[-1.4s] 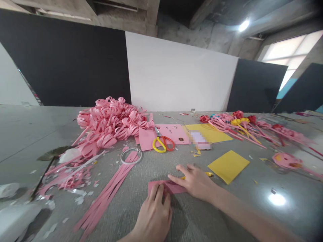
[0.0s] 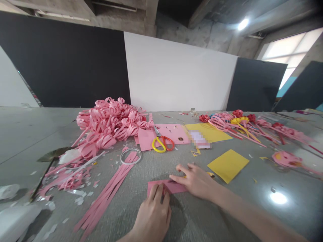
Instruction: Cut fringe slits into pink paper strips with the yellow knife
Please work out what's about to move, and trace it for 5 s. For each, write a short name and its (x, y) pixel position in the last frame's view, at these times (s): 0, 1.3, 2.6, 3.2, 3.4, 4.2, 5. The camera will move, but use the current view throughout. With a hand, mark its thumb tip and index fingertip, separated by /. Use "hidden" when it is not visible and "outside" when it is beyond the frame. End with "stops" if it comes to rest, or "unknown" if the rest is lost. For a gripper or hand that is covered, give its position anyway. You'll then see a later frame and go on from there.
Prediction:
yellow utility knife: (197, 177) (196, 165) (193, 174) (194, 174) (193, 176) (191, 176) (194, 176)
wide pink paper strip: (174, 186) (181, 186) (177, 186) stops
right hand: (181, 179)/(171, 177) (190, 167)/(180, 161) (182, 178)/(172, 175) (183, 177)/(173, 175) (180, 180)/(170, 176) (178, 179)/(168, 177) (180, 178)/(170, 177)

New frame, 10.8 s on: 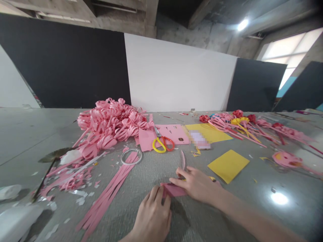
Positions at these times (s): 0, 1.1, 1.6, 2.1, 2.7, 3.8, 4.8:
yellow utility knife: (196, 180) (204, 157) (210, 155) (203, 157) (199, 169) (203, 179) (203, 179)
wide pink paper strip: (183, 192) hidden (146, 155) (147, 188) (144, 192) (145, 188) hidden
right hand: (182, 183)/(171, 180) (197, 156)/(188, 147) (200, 152)/(192, 142) (195, 157)/(187, 149) (190, 168)/(184, 166) (185, 183)/(186, 185) (184, 185)/(185, 185)

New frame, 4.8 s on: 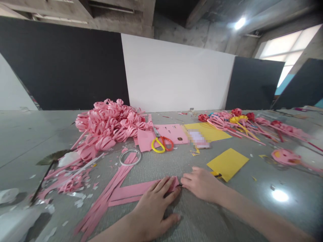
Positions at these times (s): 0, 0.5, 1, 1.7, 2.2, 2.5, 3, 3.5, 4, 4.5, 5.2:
yellow utility knife: (202, 179) (202, 179) (204, 179) (205, 174) (202, 171) (200, 180) (179, 190) (182, 176) (200, 175) (203, 178) (203, 178)
wide pink paper strip: hidden hidden hidden (145, 188) (145, 189) (148, 189) (148, 192) (148, 192) (148, 192) (173, 174) (181, 173)
narrow pink paper strip: hidden hidden hidden (139, 198) (141, 195) (149, 196) (147, 196) (147, 196) (149, 201) (137, 199) (122, 195)
right hand: (183, 184)/(185, 185) (184, 184)/(185, 185) (187, 184)/(189, 185) (189, 170)/(194, 175) (188, 165)/(190, 169) (190, 158)/(189, 165) (186, 170)/(181, 168) (184, 165)/(180, 160) (195, 168)/(184, 158) (193, 194)/(184, 187) (192, 192)/(188, 191)

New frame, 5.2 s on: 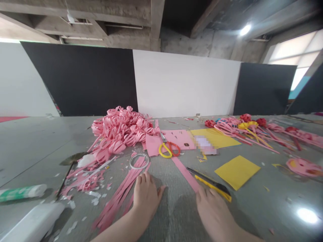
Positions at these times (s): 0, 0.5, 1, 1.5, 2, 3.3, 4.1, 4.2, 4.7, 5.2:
wide pink paper strip: (189, 177) (185, 172) (185, 172) (185, 172) (185, 172) (177, 191) stops
left hand: (162, 183)/(150, 177) (159, 184)/(151, 179) (161, 183)/(152, 178) (157, 179)/(147, 174) (176, 188)/(180, 176) (169, 197)/(174, 199) (168, 201)/(171, 202) (168, 201)/(171, 202) (169, 196)/(169, 201) (166, 191)/(166, 197)
right hand: (200, 198)/(196, 197) (148, 162)/(147, 161) (145, 164)/(144, 164) (145, 165)/(144, 165) (202, 172)/(198, 168) (182, 198)/(176, 195) (182, 194)/(181, 196) (181, 197)/(180, 196) (180, 196)/(179, 196) (182, 190)/(185, 195)

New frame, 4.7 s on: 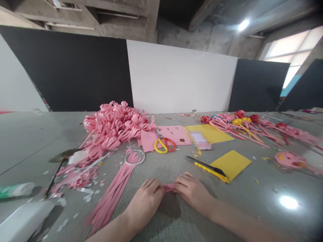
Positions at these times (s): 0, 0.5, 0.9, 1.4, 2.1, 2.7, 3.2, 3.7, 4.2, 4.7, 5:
left hand: (163, 191)/(163, 196) (160, 186)/(160, 192) (161, 187)/(159, 191) (159, 187)/(159, 191) (162, 194)/(166, 191) (159, 196)/(165, 190) (159, 196)/(165, 191) (159, 197)/(164, 192) stops
right hand: (175, 190)/(173, 191) (176, 184)/(180, 189) (176, 183)/(181, 187) (175, 183)/(182, 187) (176, 183)/(183, 186) (179, 184)/(186, 187) (180, 183)/(186, 187) (178, 184)/(178, 188) stops

